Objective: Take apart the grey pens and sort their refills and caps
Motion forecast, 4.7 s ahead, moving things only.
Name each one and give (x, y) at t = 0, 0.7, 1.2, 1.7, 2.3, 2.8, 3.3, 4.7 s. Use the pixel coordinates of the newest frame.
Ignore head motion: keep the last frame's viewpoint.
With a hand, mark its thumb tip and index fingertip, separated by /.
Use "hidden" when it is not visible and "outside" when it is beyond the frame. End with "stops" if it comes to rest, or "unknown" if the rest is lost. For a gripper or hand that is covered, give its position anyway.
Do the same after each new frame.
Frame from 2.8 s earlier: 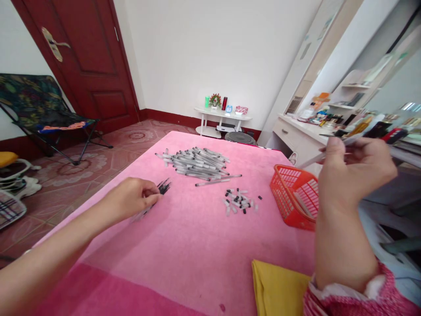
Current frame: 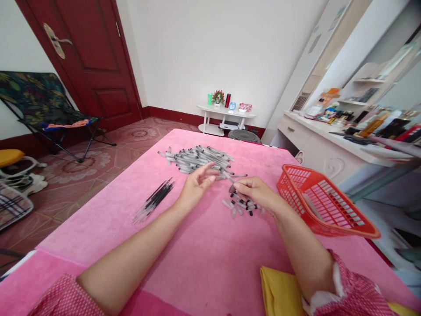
grey pen: (232, 183) (225, 189) (225, 191) (224, 190) (222, 194) (222, 194) (227, 189) (237, 182)
left hand: (219, 180)/(217, 166) (210, 177)/(211, 181) (211, 177)/(209, 186) (208, 175)/(209, 181) (211, 180)/(206, 189) (211, 178)/(205, 191) (211, 179)/(209, 184) unknown
right hand: (233, 184)/(231, 193) (224, 194)/(234, 205) (223, 195)/(231, 206) (224, 195)/(232, 206) (223, 197)/(227, 207) (224, 198)/(227, 208) (227, 193)/(234, 205) (237, 186)/(236, 189)

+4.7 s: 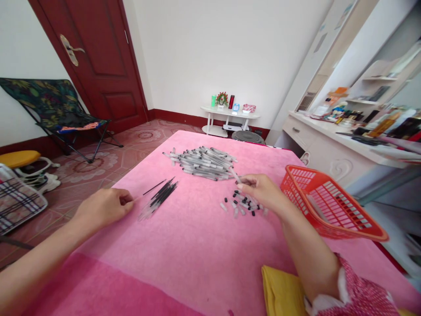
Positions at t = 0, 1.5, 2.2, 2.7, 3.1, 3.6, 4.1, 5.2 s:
grey pen: hidden (221, 173) (227, 184) (221, 190) (224, 190) (238, 177) (242, 176) (228, 173)
right hand: (239, 186)/(238, 189) (237, 179)/(232, 177) (239, 186)/(233, 185) (226, 193)/(226, 197) (228, 193)/(231, 198) (236, 179)/(237, 184) (246, 161)/(242, 166) (237, 166)/(236, 168)

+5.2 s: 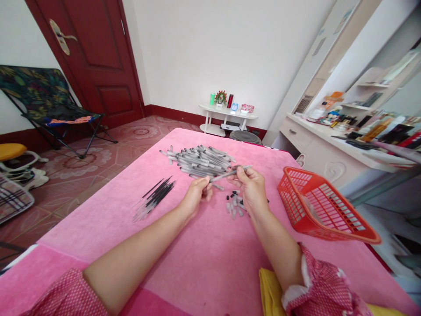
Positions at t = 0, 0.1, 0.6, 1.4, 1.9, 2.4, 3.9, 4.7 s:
grey pen: (228, 174) (228, 175) (228, 176) (231, 175) (231, 176) (250, 168) (251, 168) (297, 161)
grey pen: (214, 185) (214, 185) (214, 185) (214, 185) (214, 185) (214, 185) (214, 185) (223, 186)
black pen refill: hidden hidden hidden hidden hidden (228, 171) (154, 184) hidden
left hand: (210, 176)/(208, 190) (209, 175)/(207, 191) (209, 177)/(208, 189) (213, 179)/(212, 189) (215, 181)/(212, 186) (208, 177)/(208, 191) (156, 185)/(151, 186) (219, 187)/(224, 184)
right hand: (238, 167)/(236, 169) (238, 168)/(235, 169) (236, 169)/(235, 171) (238, 168)/(237, 171) (239, 168)/(238, 171) (260, 161)/(259, 165) (260, 160)/(257, 162) (297, 152)/(296, 153)

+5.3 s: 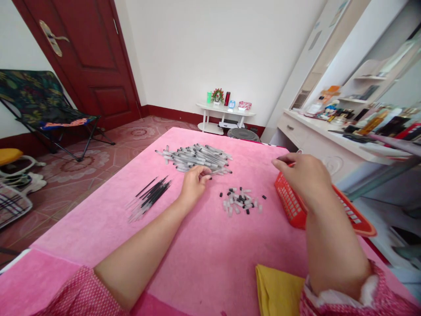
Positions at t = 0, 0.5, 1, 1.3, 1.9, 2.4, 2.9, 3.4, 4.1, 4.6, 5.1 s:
grey pen: (209, 175) (216, 175) (213, 178) (215, 177) (220, 186) (239, 174) (236, 167) (231, 169) stops
left hand: (209, 177)/(212, 175) (210, 169)/(214, 170) (213, 171)/(214, 171) (213, 169)/(213, 168) (197, 160)/(198, 162) (229, 194)/(233, 184) (220, 180)/(221, 177) (209, 172)/(211, 185) (207, 170)/(211, 185) (207, 171)/(210, 183) (209, 171)/(212, 181)
right hand: (271, 165)/(273, 165) (218, 184)/(213, 185) unknown

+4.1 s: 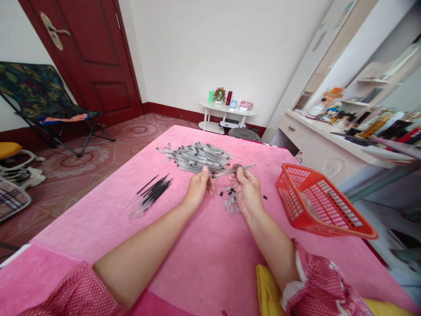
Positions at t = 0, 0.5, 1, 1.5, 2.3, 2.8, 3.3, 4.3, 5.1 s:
grey pen: (234, 170) (234, 170) (235, 170) (236, 171) (247, 168) (245, 169) (250, 166) (242, 171) (272, 156)
black pen refill: hidden hidden hidden hidden (226, 174) (228, 174) (230, 173) (220, 185) hidden
small black end cap: hidden hidden hidden hidden (216, 179) (202, 182) (211, 188) hidden hidden
left hand: (210, 169)/(213, 184) (210, 170)/(212, 182) (211, 170)/(214, 180) (218, 175)/(216, 180) (215, 177)/(218, 179) (205, 169)/(213, 172) (209, 169)/(217, 175) (216, 189)/(215, 197) unknown
right hand: (238, 168)/(236, 166) (239, 168)/(237, 166) (240, 167)/(239, 166) (240, 168)/(239, 167) (253, 163)/(250, 163) (251, 164)/(248, 165) (255, 161)/(253, 161) (251, 162)/(248, 163) (280, 148)/(274, 148)

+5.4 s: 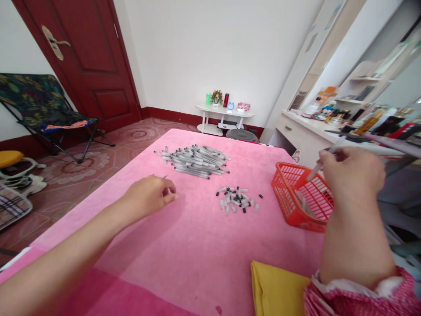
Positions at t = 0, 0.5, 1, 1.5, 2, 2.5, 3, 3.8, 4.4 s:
grey pen: hidden (198, 173) (213, 183) (228, 171) (229, 170) (228, 169) (244, 162) (219, 183) (218, 187)
translucent pen cap: hidden hidden (223, 204) (219, 184) (218, 185) (217, 187) (215, 185) hidden hidden
left hand: (177, 197)/(175, 195) (199, 179)/(204, 179) (213, 171)/(211, 170) (224, 188)/(224, 190) (222, 188)/(220, 198) (214, 189)/(213, 201) (217, 182)/(218, 193) (204, 170)/(206, 163) (206, 175)/(201, 182)
right hand: (319, 155)/(324, 155) (271, 163)/(273, 161) (216, 185)/(214, 187) (220, 175)/(220, 179) (221, 174)/(220, 179) (222, 174)/(219, 178) (236, 165)/(233, 168) (218, 192)/(221, 197) (223, 196)/(225, 195)

